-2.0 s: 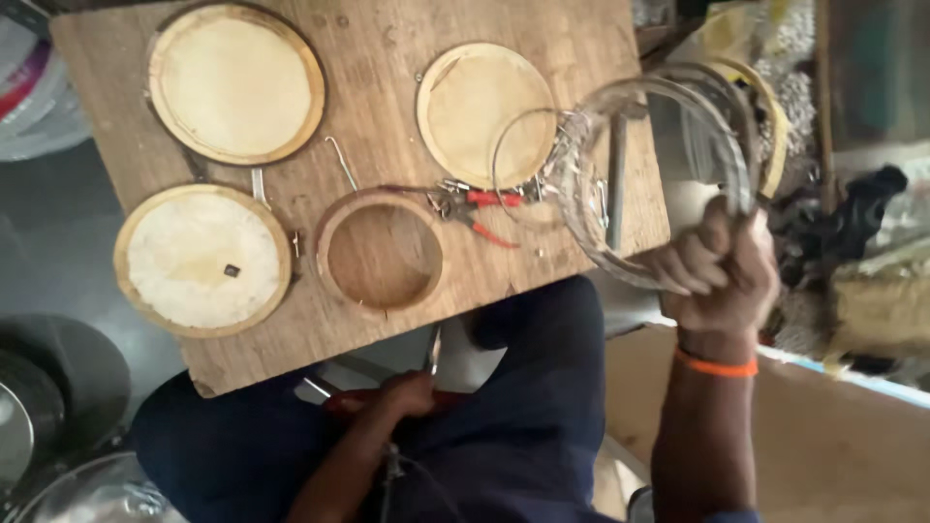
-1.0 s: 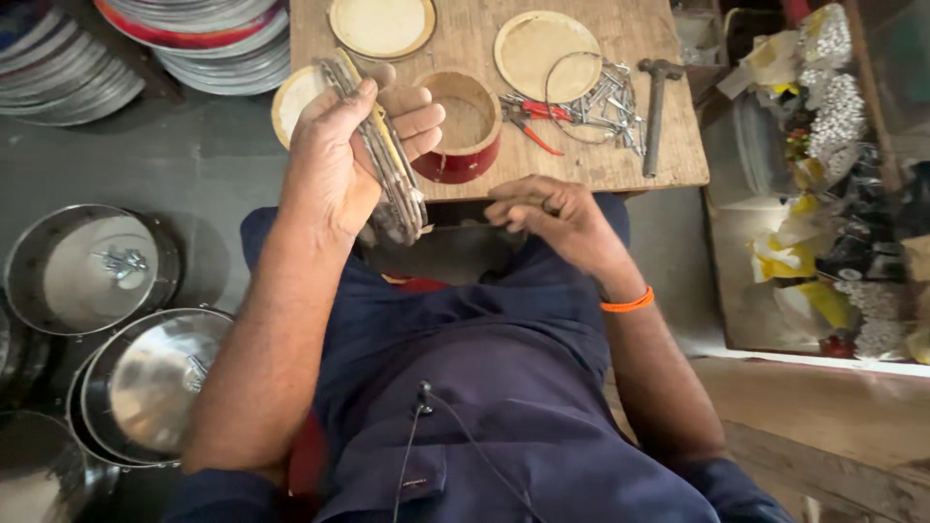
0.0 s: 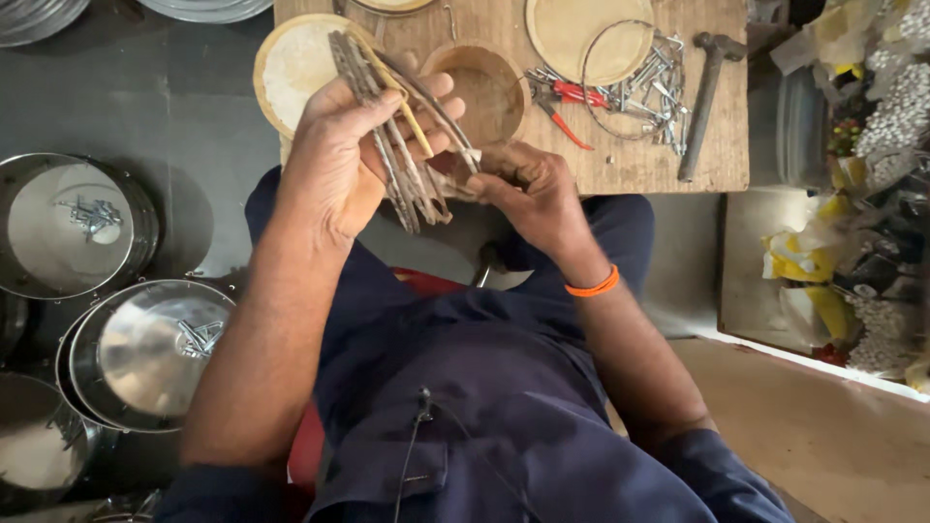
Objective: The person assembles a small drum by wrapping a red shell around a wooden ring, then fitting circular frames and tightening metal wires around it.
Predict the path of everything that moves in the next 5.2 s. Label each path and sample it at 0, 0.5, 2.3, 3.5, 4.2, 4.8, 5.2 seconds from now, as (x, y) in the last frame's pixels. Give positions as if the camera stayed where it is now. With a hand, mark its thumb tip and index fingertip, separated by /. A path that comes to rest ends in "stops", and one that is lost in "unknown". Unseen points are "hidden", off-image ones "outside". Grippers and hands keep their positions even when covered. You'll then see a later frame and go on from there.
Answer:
bundle of wire hoops: (392, 131) (373, 135) (322, 100) outside outside stops
pale wrapped wire hoop: hidden hidden hidden outside outside outside (456, 93)
dark thin wire hoop: (433, 113) (408, 127) (484, 18) outside outside outside (600, 26)
left hand: (387, 92)/(406, 67) (357, 103)/(375, 75) (263, 144)/(299, 176) (380, 12)/outside outside outside (391, 65)/(402, 66)
right hand: (470, 180)/(466, 154) (441, 213)/(476, 155) (491, 26)/(496, 10) (503, 54)/(504, 54) outside outside (650, 55)/(640, 54)

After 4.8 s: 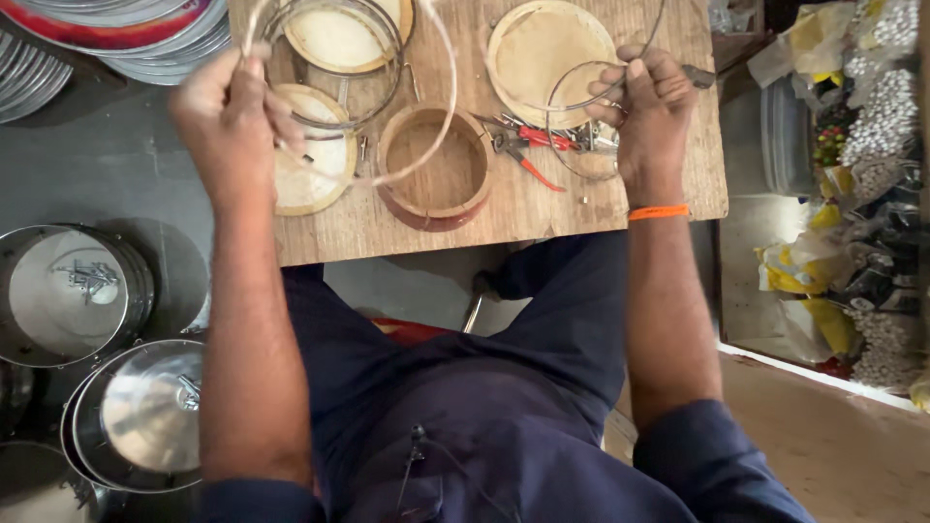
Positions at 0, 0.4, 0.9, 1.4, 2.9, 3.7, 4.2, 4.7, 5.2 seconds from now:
red wooden drum shell: (434, 167) (434, 167) (434, 167) (434, 167) (442, 155) (394, 232) (396, 243) (421, 277) (466, 258)
pale wrapped wire hoop: (353, 73) (419, 159) (437, 162) (434, 163) (442, 150) (394, 213) (396, 221) (422, 230) (457, 254)
dark thin wire hoop: (596, 36) (561, 79) (549, 83) stops
left hand: (260, 67)/(280, 58) (349, 143)/(362, 141) (372, 140)/(375, 140) (363, 164)/(370, 151) (431, 196)/(367, 142) (282, 253)/(321, 201) (274, 239)/(320, 221) (353, 202)/(365, 224) (385, 280)/(408, 245)
right hand: (627, 63)/(615, 57) (612, 103)/(603, 103) (528, 164)/(527, 149) (494, 182)/(499, 156) (486, 186)/(483, 150) (496, 218)/(472, 169) (493, 231)/(487, 193) (491, 208)/(464, 193) (516, 221)/(480, 210)

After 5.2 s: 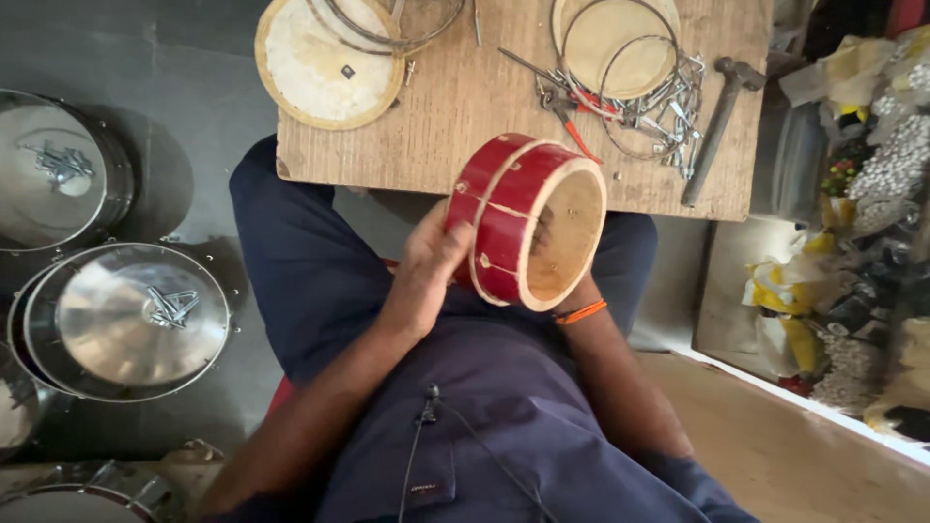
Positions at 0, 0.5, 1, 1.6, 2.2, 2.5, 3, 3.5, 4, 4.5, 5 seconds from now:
red wooden drum shell: (526, 222) (528, 222) (497, 214) (455, 185) (451, 186) (478, 166) (480, 172) (489, 164) (487, 175) (493, 125) (509, 126)
pale wrapped wire hoop: (511, 218) (519, 214) (477, 213) (461, 215) (457, 210) (469, 192) (472, 189) (482, 186) (482, 192) (490, 139) (496, 133)
left hand: (468, 225)/(484, 196) (482, 238)/(468, 177) (439, 179)/(452, 162) (372, 158)/(400, 164) (362, 154)/(393, 158) (389, 154)/(411, 137) (424, 168)/(438, 148) (426, 164)/(444, 148) (415, 182)/(432, 171) (452, 147)/(432, 131) (447, 116)/(438, 121)
right hand: (570, 197)/(535, 179) (586, 190)/(539, 166) (554, 211)/(519, 200) (559, 202)/(519, 190) (547, 215)/(512, 192) (555, 196)/(516, 191) (549, 200)/(512, 198) (556, 202)/(521, 189) (545, 205)/(524, 192) (544, 164)/(544, 142) (551, 143)/(555, 128)

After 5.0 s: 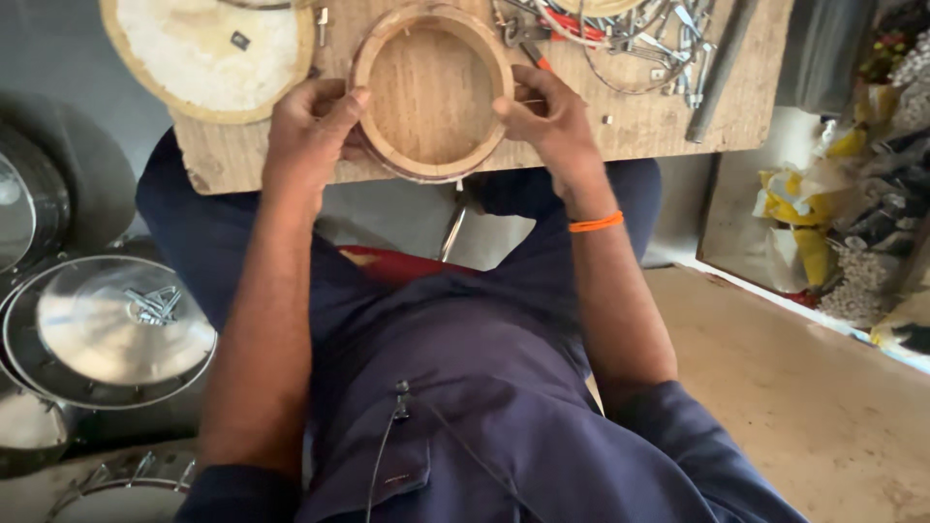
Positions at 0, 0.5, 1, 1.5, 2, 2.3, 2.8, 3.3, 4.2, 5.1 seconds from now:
pale wrapped wire hoop: (432, 99) (442, 85) (395, 100) (356, 55) outside (550, 9) (627, 88) (622, 126) (619, 105) outside
dark thin wire hoop: (596, 15) (596, 15) (596, 15) outside outside (642, 57) (632, 85) (622, 119) (619, 98) outside
left hand: (360, 92)/(356, 92) (369, 84)/(357, 95) (295, 101)/(300, 113) (250, 81)/(269, 102) outside outside outside/(576, 6) (581, 93)/(596, 78) (561, 83)/(556, 64) outside
right hand: (502, 103)/(510, 74) (511, 90)/(528, 76) (654, 33)/(670, 17) outside (632, 63)/(646, 38) (677, 136)/(703, 108) (666, 167)/(668, 157) (647, 154)/(658, 135) (644, 136)/(650, 128) outside

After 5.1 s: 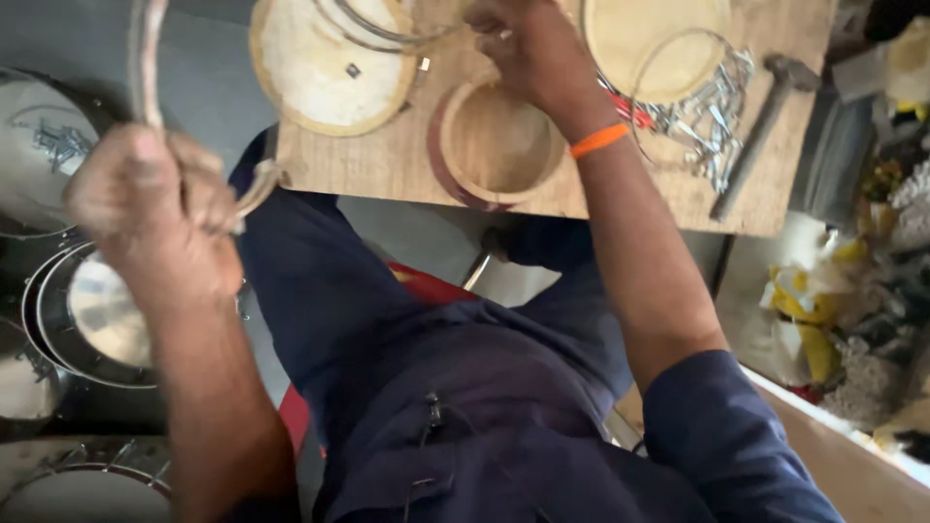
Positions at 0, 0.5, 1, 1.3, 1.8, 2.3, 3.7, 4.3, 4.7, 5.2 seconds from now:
bundle of wire hoops: (400, 15) outside outside outside outside outside outside outside outside outside
pale wrapped wire hoop: (196, 102) (165, 122) (268, 57) outside outside outside outside outside outside outside
dark thin wire hoop: (193, 102) (158, 119) (265, 57) outside hidden hidden hidden hidden hidden hidden
left hand: (139, 141)/(179, 147) (108, 153)/(169, 184) (234, 9)/(280, 21) outside outside outside outside outside outside outside
right hand: (481, 44)/(475, 13) (454, 48)/(439, 44) outside outside outside outside outside outside outside outside

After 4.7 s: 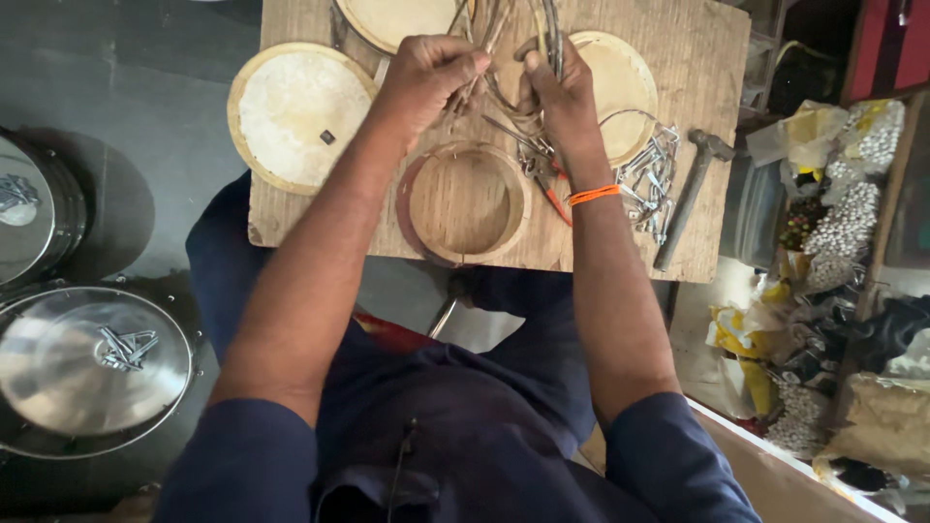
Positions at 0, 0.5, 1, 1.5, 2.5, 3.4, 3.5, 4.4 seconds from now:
bundle of wire hoops: (526, 58) (513, 46) (605, 127) (666, 168) (650, 219) stops
pale wrapped wire hoop: (477, 55) (296, 38) (270, 95) (411, 116) (474, 208) (462, 218) stops
left hand: (485, 57)/(491, 67) outside/(236, 10) (208, 123)/(239, 132) (273, 105)/(302, 142) (406, 182)/(409, 174) (414, 259)/(387, 175) (419, 255)/(393, 172) (420, 256)/(405, 162)
right hand: (529, 56)/(522, 58) outside/(595, 27) (710, 134)/(692, 134) (706, 207)/(685, 217) (532, 226)/(541, 204) (503, 270)/(542, 214) (505, 255)/(539, 211) (506, 254)/(532, 174)

